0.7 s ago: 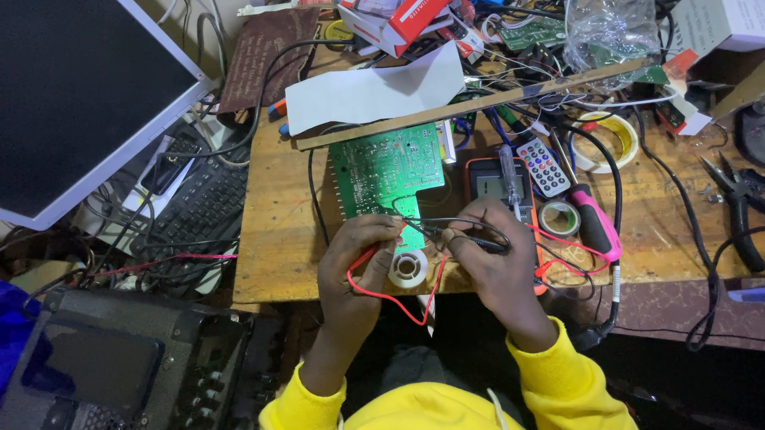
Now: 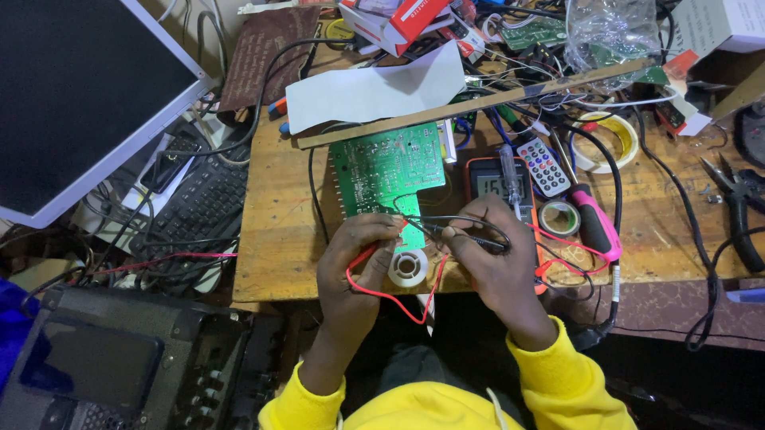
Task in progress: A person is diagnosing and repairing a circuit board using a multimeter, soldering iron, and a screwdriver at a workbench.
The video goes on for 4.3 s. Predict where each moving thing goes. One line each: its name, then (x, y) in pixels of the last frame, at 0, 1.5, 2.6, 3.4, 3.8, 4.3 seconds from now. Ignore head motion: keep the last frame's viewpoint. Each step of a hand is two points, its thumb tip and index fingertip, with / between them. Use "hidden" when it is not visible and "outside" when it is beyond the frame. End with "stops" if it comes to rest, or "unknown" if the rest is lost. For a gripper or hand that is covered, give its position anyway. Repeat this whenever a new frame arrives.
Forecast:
red multimeter probe: (369, 253) (371, 253) (381, 268) (376, 260) stops
left hand: (394, 238)/(399, 233) (397, 238)/(400, 232) (402, 254)/(409, 250) (396, 248)/(403, 241) stops
right hand: (450, 229)/(454, 226) (451, 233)/(454, 230) (451, 232)/(458, 238) (449, 231)/(457, 237) (456, 231)/(464, 235) (445, 240)/(451, 243)

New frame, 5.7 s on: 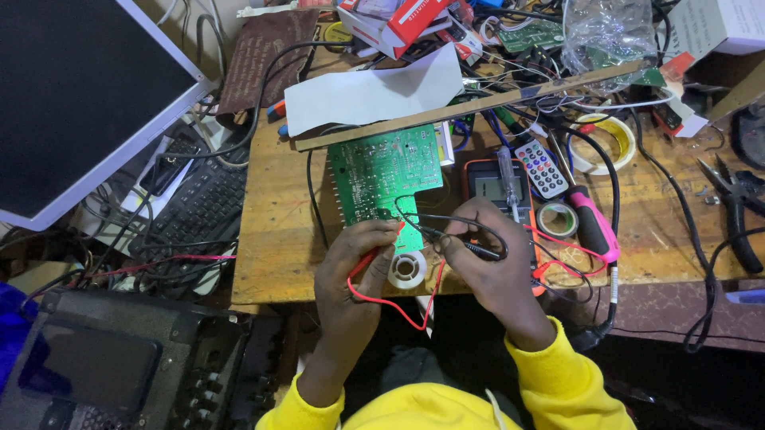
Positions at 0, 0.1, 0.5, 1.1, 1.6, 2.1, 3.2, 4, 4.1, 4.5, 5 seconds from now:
black multimeter probe: (470, 246) (470, 246) (471, 245) (471, 244) (465, 254) (458, 260) (459, 260) (457, 252) (457, 252) (459, 253) hidden
left hand: (391, 247)/(397, 238) (391, 248)/(397, 239) (393, 244)/(396, 238) (394, 244)/(396, 240) (393, 248)/(400, 242) (394, 249)/(399, 243) (389, 250)/(397, 244) (391, 251)/(396, 244) (390, 249)/(395, 244) (392, 248)/(395, 242) (412, 355)/(421, 341)
right hand: (446, 235)/(454, 241) (447, 235)/(453, 241) (448, 233)/(450, 231) (449, 233)/(448, 231) (446, 243)/(450, 243) (440, 250)/(440, 247) (442, 249)/(440, 251) (441, 241)/(442, 238) (442, 241)/(443, 238) (441, 241)/(438, 236) (459, 375)/(454, 373)

